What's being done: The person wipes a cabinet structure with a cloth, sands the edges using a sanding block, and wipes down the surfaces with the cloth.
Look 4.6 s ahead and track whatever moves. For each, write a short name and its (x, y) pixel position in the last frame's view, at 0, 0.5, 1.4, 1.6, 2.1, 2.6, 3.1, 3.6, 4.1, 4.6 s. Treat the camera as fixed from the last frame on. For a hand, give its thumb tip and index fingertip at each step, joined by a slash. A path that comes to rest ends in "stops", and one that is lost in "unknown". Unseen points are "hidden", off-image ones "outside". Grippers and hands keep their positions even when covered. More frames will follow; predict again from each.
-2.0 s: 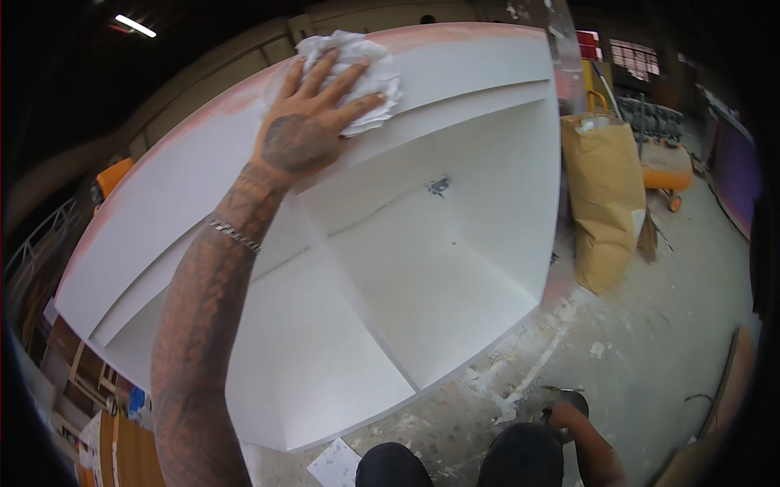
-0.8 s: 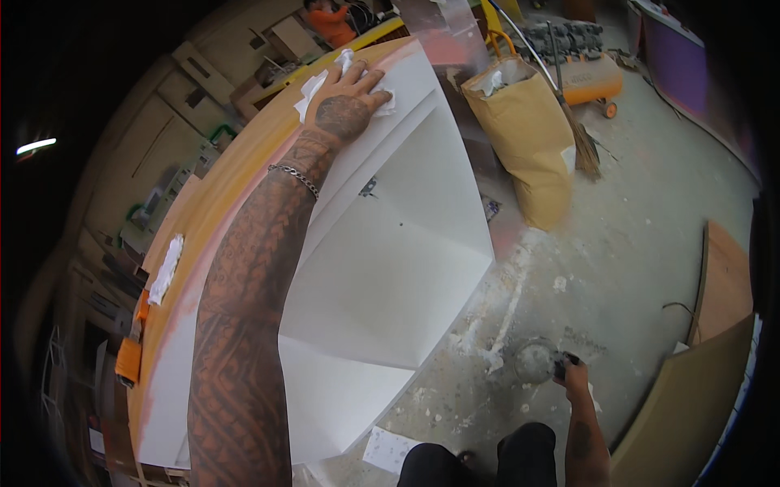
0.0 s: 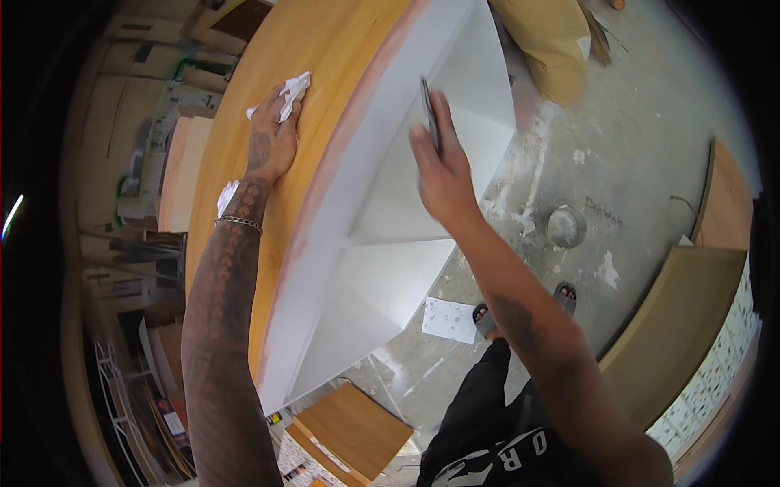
white wiping cloth: (285, 96) (295, 89) (308, 78) (299, 87) (296, 92) (299, 85) (291, 95) (288, 100) (281, 109) (284, 107)
black sanding block: (430, 116) (309, 248) (351, 119) (358, 101) (356, 97) (354, 93) (316, 176) (319, 191) (366, 77) outside
left hand: (297, 101)/(294, 88) (305, 94)/(304, 82) (316, 82)/(316, 72) (306, 90)/(301, 79) (312, 81)/(312, 68) (308, 86)/(303, 77) (297, 96)/(296, 83) (289, 111)/(290, 97) (287, 117)/(286, 101) (291, 114)/(283, 95)
right hand: (415, 126)/(438, 93) (277, 258)/(316, 212) (368, 38)/(398, 26) (320, 111)/(365, 80) (360, 57)/(411, 42) (321, 99)/(383, 66) (280, 186)/(336, 142) (277, 202)/(331, 152) (328, 79)/(390, 51) outside

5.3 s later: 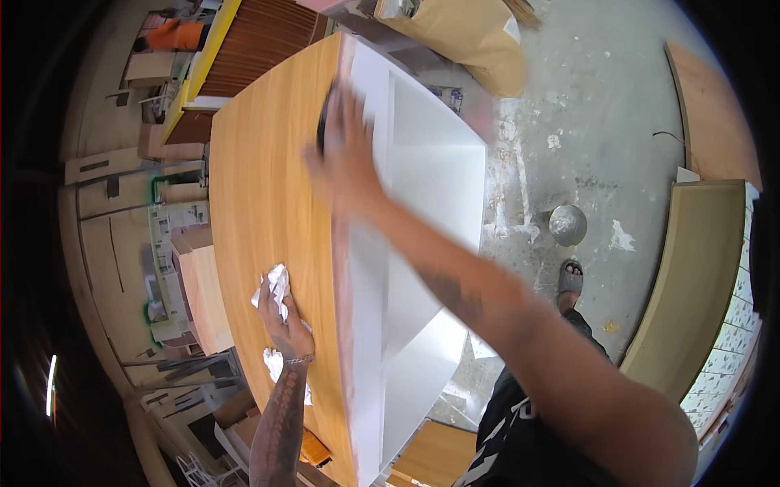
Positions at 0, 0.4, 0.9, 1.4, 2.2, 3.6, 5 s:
black sanding block: (331, 118) (348, 25) (351, 19) (335, 54) (333, 154) (328, 97) (323, 170)
right hand: (300, 149)/(338, 89) (319, 44)/(363, 10) (317, 45)/(359, 10) (299, 87)/(345, 45) (307, 175)/(342, 121) (294, 143)/(333, 87) (301, 195)/(335, 134)

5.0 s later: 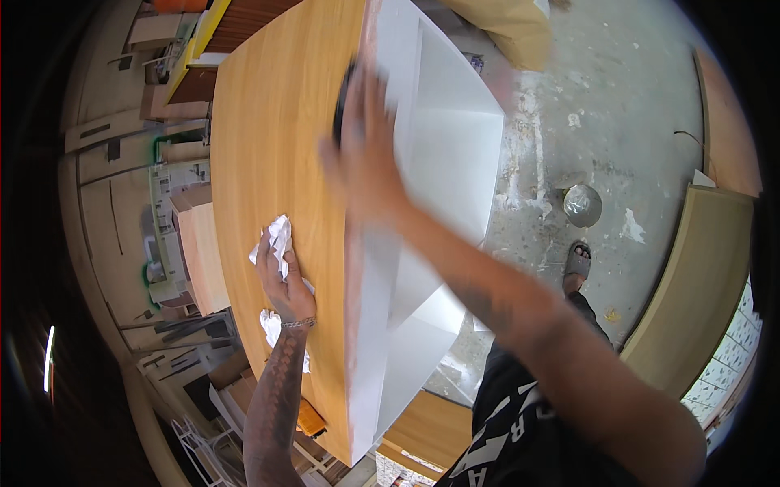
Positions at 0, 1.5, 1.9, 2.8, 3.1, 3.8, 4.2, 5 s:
white wiping cloth: (277, 243) (286, 211) (279, 219) (280, 211) (279, 217) (278, 206) (276, 217) (276, 230)
black sanding block: (347, 107) (359, 182) (352, 363) (357, 211) (353, 266) (365, 169) (354, 218) (359, 129)
left hand: (289, 251)/(278, 231) (291, 220)/(281, 204) (289, 221)/(279, 205) (288, 215)/(279, 200) (290, 221)/(279, 202) (288, 214)/(278, 198) (284, 223)/(271, 206) (286, 235)/(278, 217)
right hand: (319, 133)/(364, 70) (320, 220)/(366, 157) (329, 376)/(350, 337) (322, 245)/(366, 188) (325, 289)/(364, 235) (324, 210)/(374, 148) (330, 242)/(370, 184) (328, 156)/(372, 100)

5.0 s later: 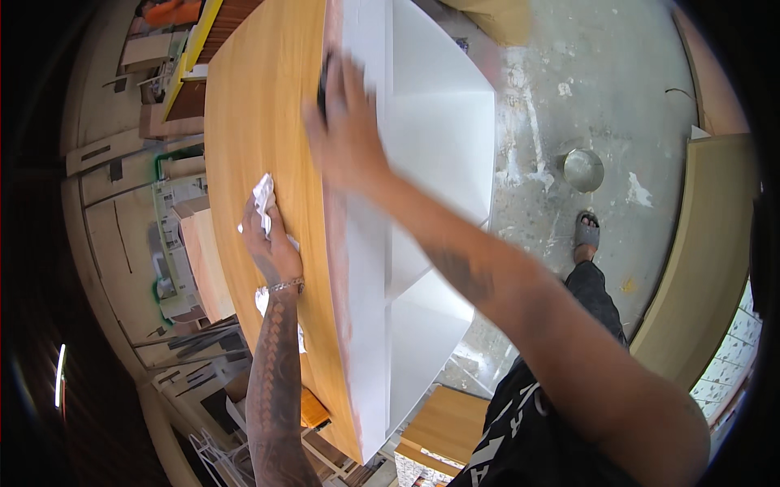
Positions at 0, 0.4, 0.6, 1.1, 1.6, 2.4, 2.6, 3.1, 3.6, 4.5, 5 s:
black sanding block: (330, 88) (331, 74) (331, 89) (341, 1) outside (330, 4) outside outside (321, 70) outside (329, 28)
left hand: (271, 207)/(264, 192) (274, 213)/(264, 195) (273, 217)/(262, 201) (273, 218)/(261, 202) (275, 221)/(266, 205) (273, 221)/(258, 206) (272, 221)/(259, 206) (272, 218)/(260, 204) (272, 221)/(260, 206) (274, 217)/(261, 204) (274, 217)/(263, 201)
right hand: (302, 113)/(341, 62) (302, 102)/(339, 43) (305, 116)/(341, 59) (313, 19)/outside outside (311, 13)/outside (312, 4)/outside outside (302, 91)/(338, 38) (305, 0)/outside (294, 59)/(339, 9)

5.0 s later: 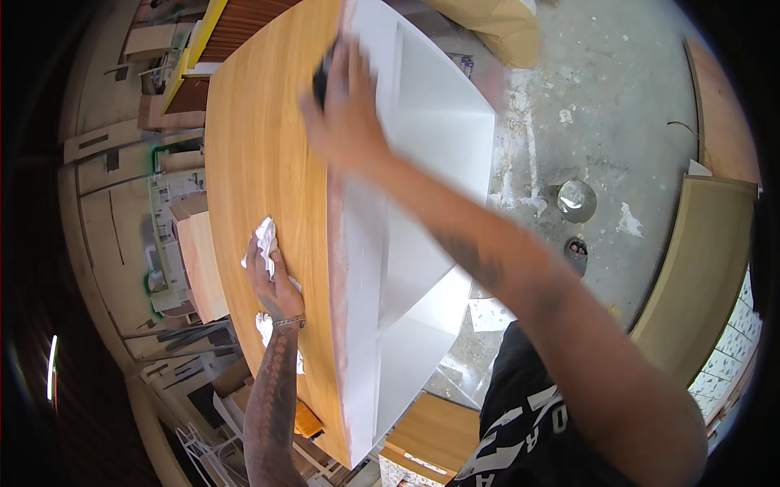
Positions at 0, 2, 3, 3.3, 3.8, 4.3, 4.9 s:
white wiping cloth: (263, 243) (261, 227) (259, 219) (256, 229) (255, 228) (253, 232) (258, 240)
black sanding block: (329, 74) (329, 311) (326, 226) (330, 359) (335, 369) (328, 350) (324, 291)
left hand: (272, 255)/(262, 237) (272, 228)/(261, 215) (269, 221)/(261, 211) (264, 229)/(257, 219) (263, 231)/(256, 219) (263, 235)/(253, 220) (270, 245)/(261, 230)
right hand: (293, 108)/(340, 52) (312, 322)/(337, 275) (302, 260)/(340, 204) (314, 364)/(333, 321) (316, 376)/(332, 334) (310, 360)/(332, 313) (304, 299)/(333, 239)

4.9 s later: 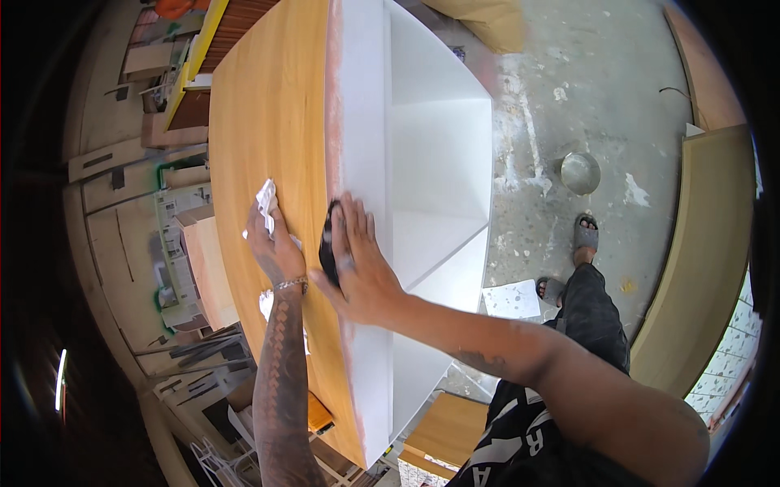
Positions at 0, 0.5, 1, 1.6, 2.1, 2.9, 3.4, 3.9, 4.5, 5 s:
white wiping cloth: (264, 207) (266, 215) (264, 216) (266, 217) (269, 207) (355, 340) (342, 34) outside (387, 15) (382, 241)
black sanding block: (331, 243) (329, 207) (327, 145) (333, 179) (344, 118) (674, 196) (671, 250) (669, 279) (670, 242) (660, 240)
left hand: (276, 211)/(267, 198) (275, 219)/(266, 207) (277, 221)/(266, 209) (276, 222)/(263, 208) (278, 214)/(269, 203) (365, 351)/(367, 330) (350, 59)/(358, 35) outside (382, 29)/(382, 21) (394, 268)/(382, 236)
right hand: (310, 255)/(340, 188) (309, 214)/(340, 148) (304, 159)/(340, 96) (309, 189)/(341, 125) (322, 137)/(346, 88) (669, 195)/(669, 196) (669, 244)/(662, 253) (668, 270)/(664, 279) (667, 239)/(665, 253) (657, 237)/(655, 248)

